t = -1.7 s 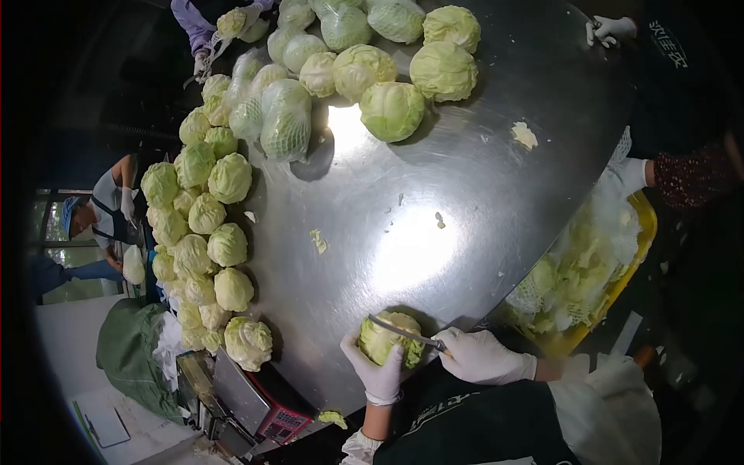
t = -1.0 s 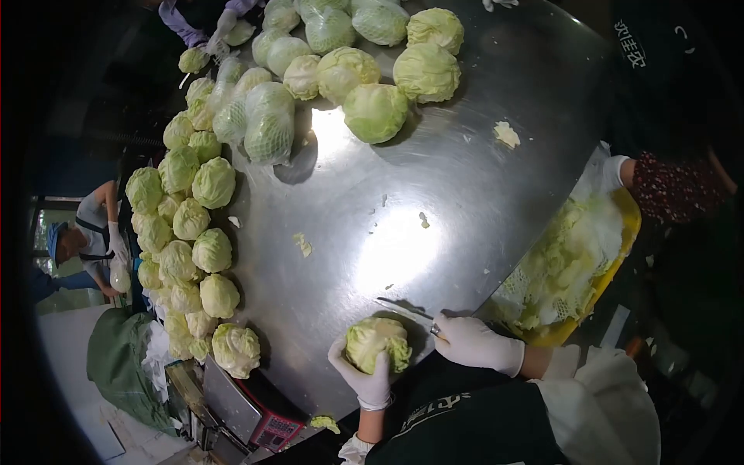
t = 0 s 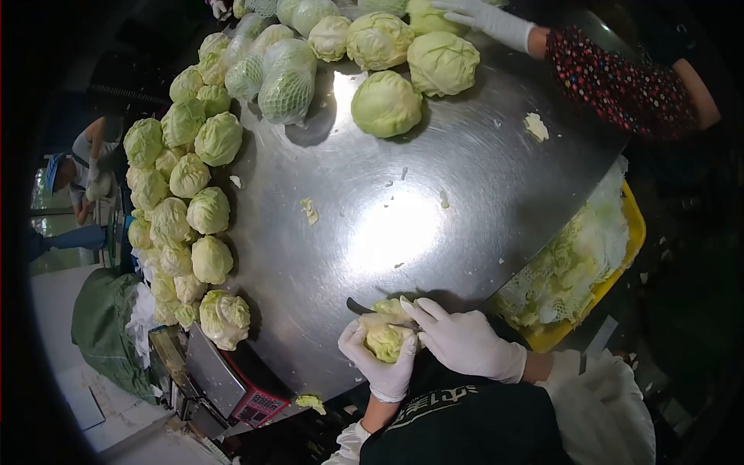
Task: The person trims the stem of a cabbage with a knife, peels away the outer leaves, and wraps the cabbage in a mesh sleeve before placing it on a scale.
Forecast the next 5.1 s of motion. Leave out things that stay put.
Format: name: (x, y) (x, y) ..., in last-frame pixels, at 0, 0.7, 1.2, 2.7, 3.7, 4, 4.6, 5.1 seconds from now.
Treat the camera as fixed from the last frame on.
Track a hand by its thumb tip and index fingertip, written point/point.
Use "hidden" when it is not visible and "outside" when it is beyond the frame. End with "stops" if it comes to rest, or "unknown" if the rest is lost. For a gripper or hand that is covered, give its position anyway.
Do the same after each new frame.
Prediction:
curved knife: (386, 321) (377, 297) (427, 235) (450, 294) (591, 218) (516, 276) (391, 279) (430, 312)
small pale green cabbage: (387, 335) (375, 357) (377, 336) (170, 304) hidden hidden hidden hidden
green cabbage: (386, 105) (386, 105) (386, 105) (386, 105) (370, 120) (362, 220) (375, 312) (405, 312)
torn green cabbage leaf: (393, 309) (395, 319) (435, 258) (441, 264) hidden hidden hidden hidden
left hand: (413, 336)/(364, 323) (376, 378)/(343, 357) (400, 350)/(353, 335) (151, 317)/(168, 292) (396, 132)/(338, 110) (329, 216)/(362, 207) (372, 340)/(331, 321) (425, 326)/(384, 300)
right hand: (424, 336)/(415, 300) (412, 313)/(397, 291) (455, 274)/(466, 217) (448, 309)/(444, 294) (588, 256)/(594, 237) (511, 286)/(512, 259) (411, 315)/(410, 280) (464, 342)/(463, 318)

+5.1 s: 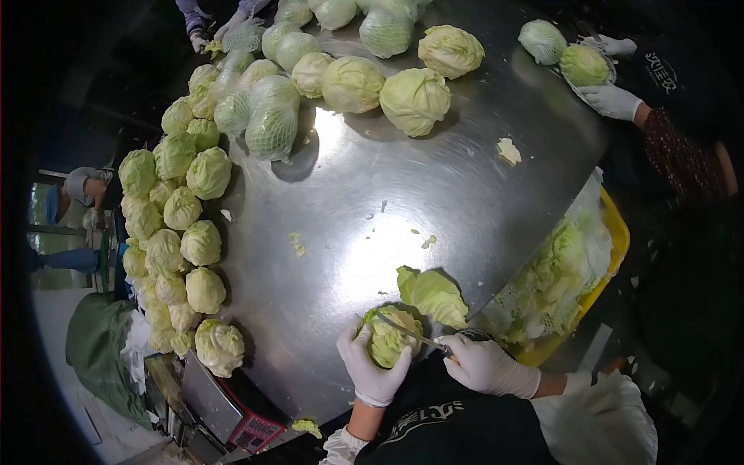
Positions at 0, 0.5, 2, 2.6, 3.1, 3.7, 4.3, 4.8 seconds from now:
curved knife: (413, 335) (410, 314) (390, 305) (355, 314) (407, 293) (347, 361) (421, 260) (380, 349)
green cabbage: (391, 336) (389, 340) (385, 344) (364, 374) (392, 344) (386, 352) (357, 368) (382, 342)
rounded green cabbage leaf: hidden hidden hidden hidden hidden (389, 343) (422, 300) (428, 284)
left hand: (409, 349)/(369, 326) (406, 353)/(366, 334) (403, 361)/(355, 342) (367, 382)/(333, 374) (405, 368)/(365, 337) (411, 375)/(369, 340) (346, 389)/(326, 359) (392, 376)/(342, 337)
right hand: (447, 361)/(444, 339) (429, 330)/(431, 324) (407, 316)/(393, 303) (390, 335)/(382, 317) (414, 337)/(408, 282) (386, 377)/(377, 347) (447, 288)/(448, 273) (405, 377)/(395, 312)

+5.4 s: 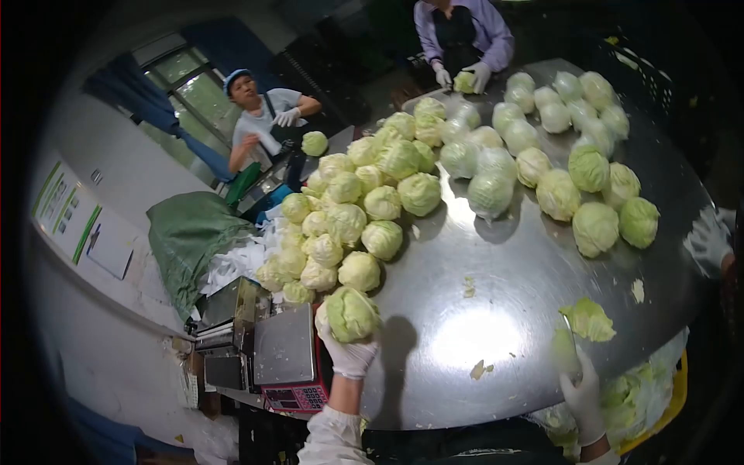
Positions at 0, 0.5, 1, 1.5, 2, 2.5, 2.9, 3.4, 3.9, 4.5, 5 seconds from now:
curved knife: (571, 339) (558, 355) (621, 396) (596, 373) (493, 364) (500, 375) (501, 371) (509, 369) (461, 370) (494, 334) (458, 361)
green cabbage: (351, 315) (325, 250) (303, 238) stops
pale yellow cabbage: (558, 194) (558, 194) (564, 208) (524, 262) (477, 380) (489, 375) (490, 370) (457, 385) (456, 380) (450, 384) (460, 374)
rounded green cabbage leaf: (564, 348) (570, 347) (596, 339) stops
left hand: (326, 317)/(353, 302) (349, 233)/(344, 229) (558, 233)/(579, 188) (532, 270)/(518, 237) (478, 385)/(462, 357) (495, 379)/(473, 359) (492, 368)/(473, 354) (442, 391)/(432, 363) (464, 385)/(445, 357) (454, 393)/(434, 360) (465, 383)/(447, 350)
right hand: (564, 377)/(575, 351) (561, 378)/(573, 353) (609, 424)/(619, 413) (591, 406)/(599, 390) (506, 395)/(510, 379) (513, 408)/(520, 395) (511, 401)/(519, 394) (523, 392)/(526, 386) (482, 382)/(477, 357) (507, 354)/(522, 316) (479, 370)/(471, 347)

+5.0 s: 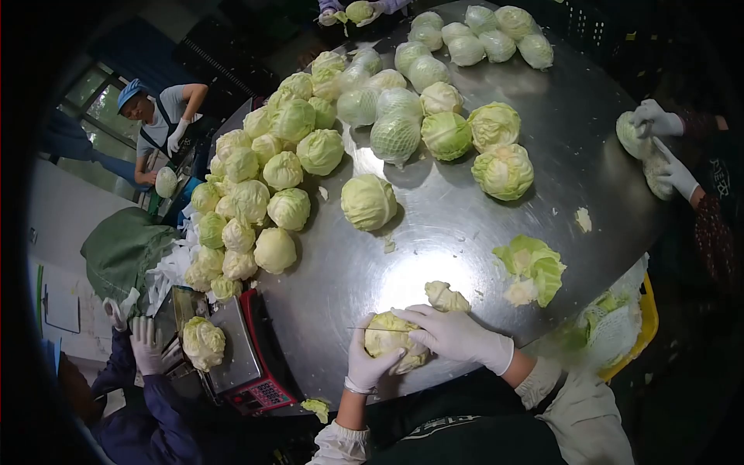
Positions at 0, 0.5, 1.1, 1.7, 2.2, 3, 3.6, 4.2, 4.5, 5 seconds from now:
curved knife: (386, 329) (418, 282) (398, 338) (443, 279) (431, 320) (416, 326) (471, 240) (419, 328) (439, 308) (437, 307)
pale yellow cabbage: (395, 341) (397, 346) (397, 334) (391, 338) (421, 336) (417, 330) (415, 339) (421, 331) (428, 327) (435, 332)
left hand: (403, 350)/(375, 316) (407, 366)/(369, 326) (407, 342)/(377, 313) (384, 351)/(359, 329) (431, 363)/(395, 315) (433, 343)/(399, 311) (419, 361)/(390, 319) (430, 352)/(396, 309) (439, 347)/(405, 304) (449, 353)/(415, 317)
right hand: (412, 335)/(397, 309) (439, 303)/(436, 294) (428, 350)/(415, 316) (459, 296)/(461, 284) (447, 335)/(442, 301) (444, 337)/(438, 301) (482, 269)/(479, 257) (444, 349)/(438, 307) (457, 323)/(451, 298) (454, 333)/(449, 300)

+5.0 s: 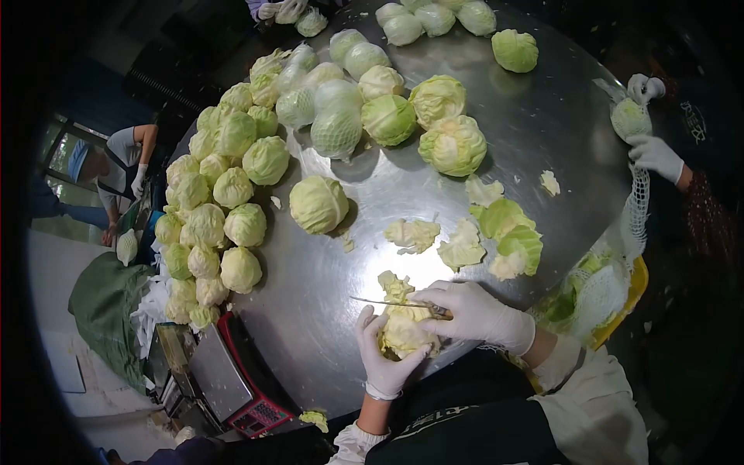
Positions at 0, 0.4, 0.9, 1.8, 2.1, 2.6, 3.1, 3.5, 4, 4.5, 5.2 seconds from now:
curved knife: (401, 305) (455, 259) (408, 311) (454, 263) (461, 301) (478, 260) (427, 312) (400, 334) (405, 346) (408, 360) (436, 328)
pale yellow cabbage: (407, 329) (409, 323) (414, 333) (390, 341) (402, 346) (410, 354) (389, 356) (402, 344) (409, 340) (405, 341) (399, 344)
pale yellow cabbage leaf: hidden hidden hidden (439, 290) (531, 230) stops
left hand: (426, 348)/(383, 317) (408, 351)/(376, 318) (428, 353)/(386, 324) (387, 360)/(360, 328) (387, 355)/(381, 334) (411, 374)/(386, 336) (365, 364)/(377, 335) (371, 348)/(400, 332) (384, 344)/(406, 332) (373, 344)/(404, 331) (368, 347)/(393, 334)
right hand: (424, 329)/(413, 295) (470, 289)/(457, 273) (429, 341)/(420, 304) (464, 280)/(468, 260) (451, 324)/(454, 272) (497, 283)/(501, 277) (436, 326)/(435, 311) (419, 367)/(420, 315) (433, 350)/(429, 328) (429, 361)/(423, 337) (428, 357)/(424, 307)

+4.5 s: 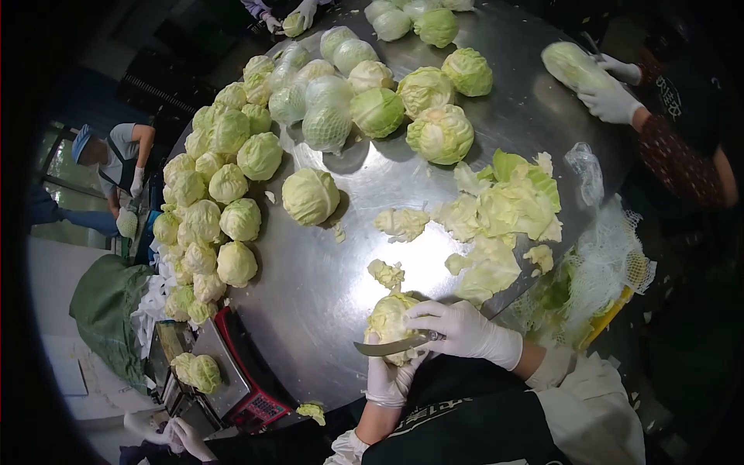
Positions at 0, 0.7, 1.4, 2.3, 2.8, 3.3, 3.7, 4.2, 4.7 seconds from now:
curved knife: (398, 345) (425, 313) (450, 291) (383, 325) (450, 272) (469, 263) (530, 255) (418, 299) (428, 295)
pale yellow cabbage: (396, 328) (390, 331) (393, 344) (380, 344) (341, 337) (233, 304) stops
large pale green cabbage: (310, 196) (310, 196) (310, 196) (310, 196) (310, 196) (310, 196) (314, 192) (378, 313) (405, 311)
pale yellow cabbage leaf: (509, 210) (509, 210) (509, 210) (509, 210) (509, 210) (509, 210) (546, 192) (601, 180) (601, 180)
left hand: (365, 332)/(396, 319) (360, 335)/(385, 322) (408, 364)/(358, 326) (357, 351)/(369, 315) (305, 338)/(326, 317) (225, 307)/(237, 304) (329, 210)/(285, 166) (350, 297)/(378, 297) (418, 314)/(379, 293)
right hand: (419, 347)/(411, 322) (418, 342)/(413, 292) (433, 314)/(439, 270) (406, 351)/(398, 312) (448, 293)/(453, 291) (482, 302)/(483, 268) (532, 272)/(538, 245) (447, 328)/(437, 298) (456, 330)/(450, 300)

